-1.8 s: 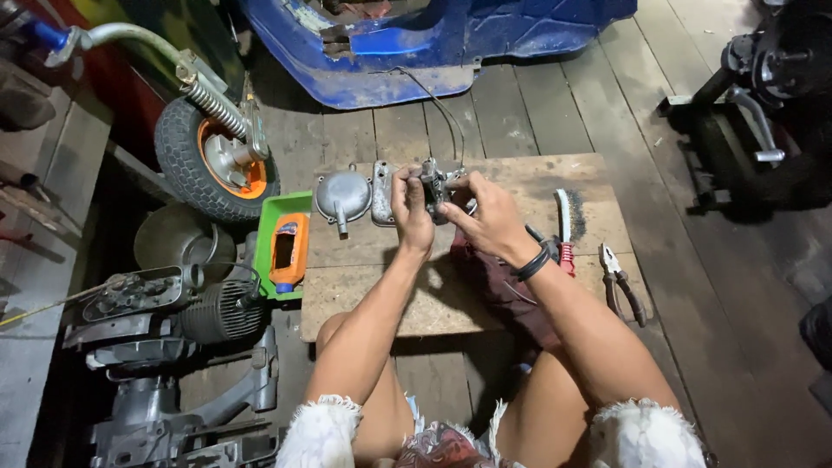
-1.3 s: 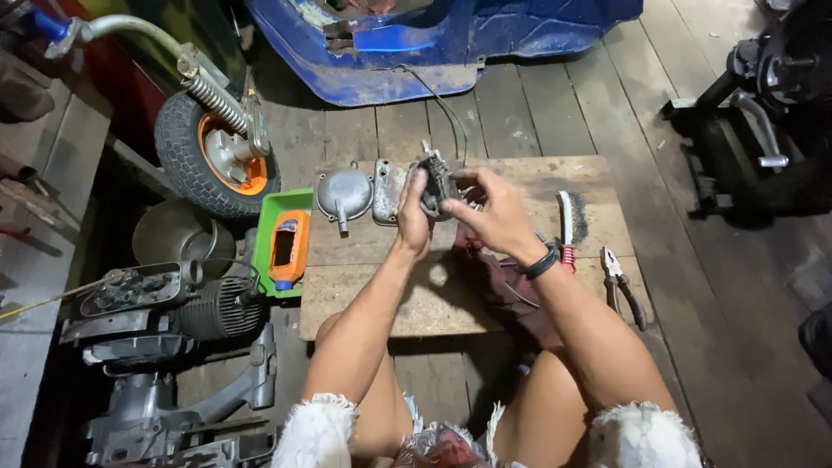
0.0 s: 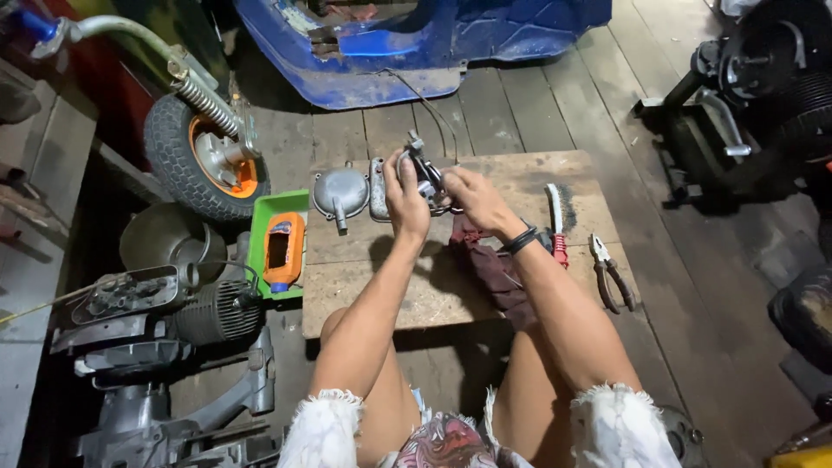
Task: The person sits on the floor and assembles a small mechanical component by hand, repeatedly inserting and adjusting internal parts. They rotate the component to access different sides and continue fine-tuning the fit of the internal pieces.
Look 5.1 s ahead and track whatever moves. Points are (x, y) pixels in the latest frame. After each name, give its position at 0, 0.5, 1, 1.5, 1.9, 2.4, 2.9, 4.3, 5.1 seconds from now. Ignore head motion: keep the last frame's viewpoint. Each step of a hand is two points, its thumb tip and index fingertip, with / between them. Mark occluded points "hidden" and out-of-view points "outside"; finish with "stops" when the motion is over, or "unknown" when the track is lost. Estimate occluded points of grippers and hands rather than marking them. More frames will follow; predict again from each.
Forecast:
small metal carburetor: (421, 173) (414, 175) (406, 179) (417, 182) (412, 181) (418, 187) (420, 185) (426, 184) (433, 186)
left hand: (407, 162)/(406, 151) (414, 183)/(400, 150) (396, 171)/(394, 151) (420, 188)/(411, 159) (417, 192)/(400, 162) (419, 200)/(409, 168) (395, 177)/(401, 158) (423, 179)/(414, 159) (426, 192)/(426, 161)
right hand: (444, 178)/(432, 178) (425, 181)/(420, 192) (427, 187)/(419, 192) (431, 186)/(429, 203) (428, 187)/(431, 206) (434, 202)/(433, 207) (436, 203)/(434, 198) (444, 190)/(446, 189) (450, 185)/(454, 195)

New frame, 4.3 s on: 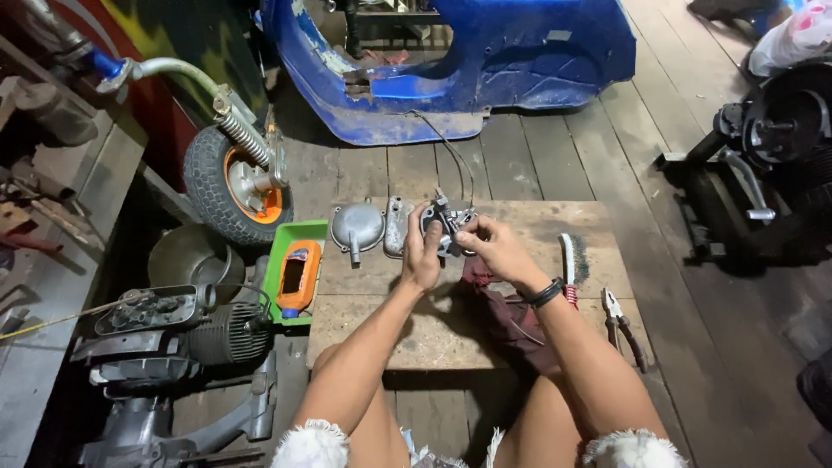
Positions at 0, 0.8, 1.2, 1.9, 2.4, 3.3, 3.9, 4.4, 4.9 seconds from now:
left hand: (437, 223)/(430, 203) (439, 235)/(442, 205) (450, 230)/(434, 207) (452, 244)/(439, 208) (438, 228)/(432, 207) (429, 220)/(426, 205) (406, 211)/(422, 223) (425, 210)/(428, 201) (419, 215)/(426, 205)
right hand: (456, 235)/(459, 234) (463, 230)/(467, 239) (462, 227)/(463, 245) (464, 240)/(460, 248) (462, 241)/(460, 249) (455, 241)/(445, 235) (447, 241)/(442, 225) (459, 230)/(453, 218) (453, 241)/(454, 240)

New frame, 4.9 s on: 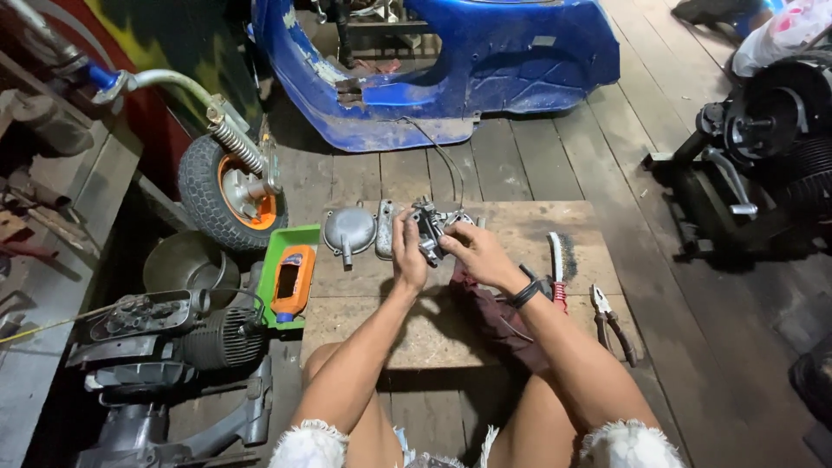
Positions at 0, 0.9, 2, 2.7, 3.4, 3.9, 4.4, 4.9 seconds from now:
left hand: (408, 217)/(415, 207) (447, 228)/(430, 210) (447, 232)/(431, 207) (447, 236)/(431, 203) (437, 229)/(422, 199) (436, 227)/(432, 205) (435, 239)/(435, 208) (429, 240)/(427, 205)
right hand: (442, 241)/(443, 241) (451, 227)/(454, 234) (454, 225)/(458, 235) (454, 227)/(462, 243) (449, 235)/(455, 234) (451, 235)/(451, 229) (451, 240)/(454, 233) (447, 254)/(450, 230)

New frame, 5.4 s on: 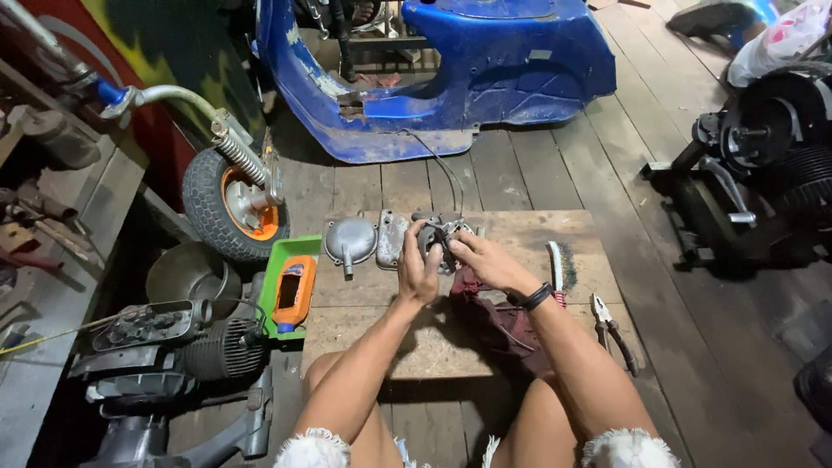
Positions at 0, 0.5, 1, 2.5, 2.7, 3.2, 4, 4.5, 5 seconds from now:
left hand: (439, 245)/(428, 220) (424, 240)/(422, 217) (405, 230)/(415, 218) (400, 219)/(418, 227) (399, 219)/(413, 231) (427, 226)/(423, 224) (445, 258)/(424, 210) stops
right hand: (449, 245)/(448, 250) (447, 243)/(440, 243) (439, 248)/(439, 243) (438, 256)/(437, 243) (439, 256)/(435, 244) (444, 249)/(442, 243) (452, 250)/(453, 242) (451, 247)/(452, 246) (450, 236)/(456, 230)

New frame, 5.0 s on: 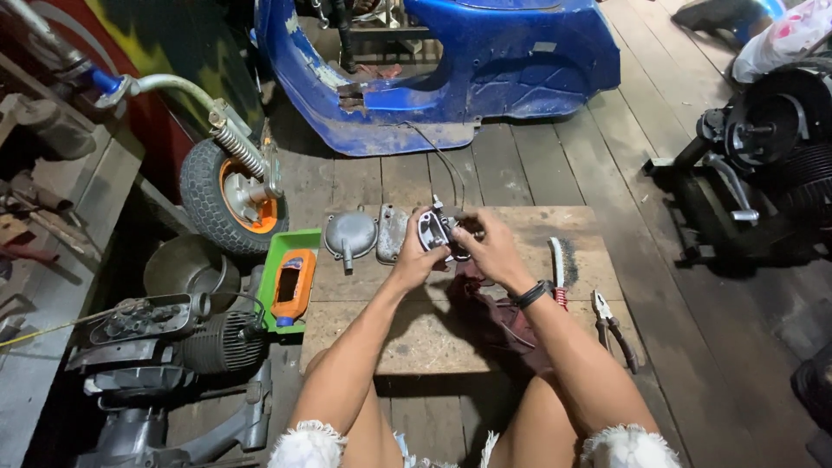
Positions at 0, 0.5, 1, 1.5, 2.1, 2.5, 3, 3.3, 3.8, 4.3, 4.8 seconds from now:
small metal carburetor: (435, 231) (441, 233) (438, 246) stops
left hand: (449, 248)/(428, 205) (438, 238)/(433, 211) (433, 231)/(444, 226) (428, 233)/(439, 233) (430, 231)/(438, 229) (442, 233)/(451, 233) (437, 232)/(445, 233) stops
right hand: (452, 231)/(458, 225) (450, 243)/(448, 234) (440, 254)/(439, 238) (440, 252)/(442, 241) (446, 243)/(458, 257) (443, 250)/(444, 246) (449, 239)/(461, 252) (444, 250)/(445, 244) (442, 256)/(444, 245) (440, 251)/(448, 213) (443, 248)/(444, 245)

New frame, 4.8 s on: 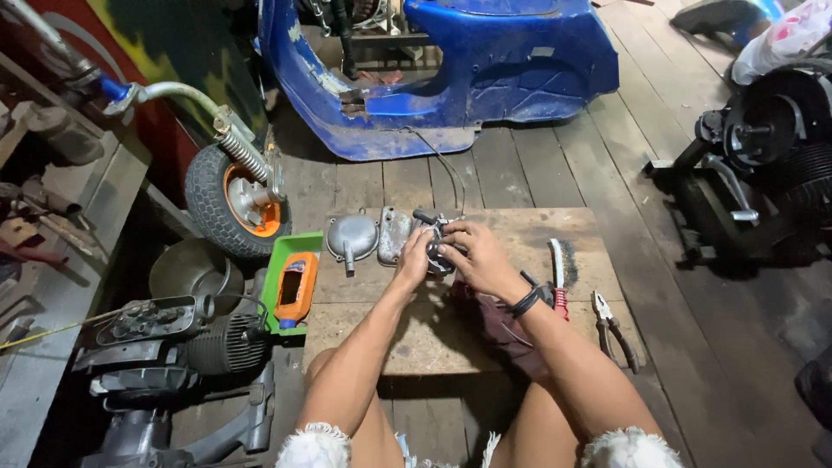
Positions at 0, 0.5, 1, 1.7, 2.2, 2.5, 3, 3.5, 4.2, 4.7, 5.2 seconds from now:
right hand: (442, 250)/(443, 247) (441, 254)/(441, 243) (443, 248)/(450, 247) (440, 257)/(444, 246) (443, 252)/(445, 224) (444, 253)/(442, 245) (440, 261)/(448, 249) (442, 257)/(444, 239) (444, 252)/(445, 246) (444, 253)/(448, 252) (443, 254)/(443, 243)

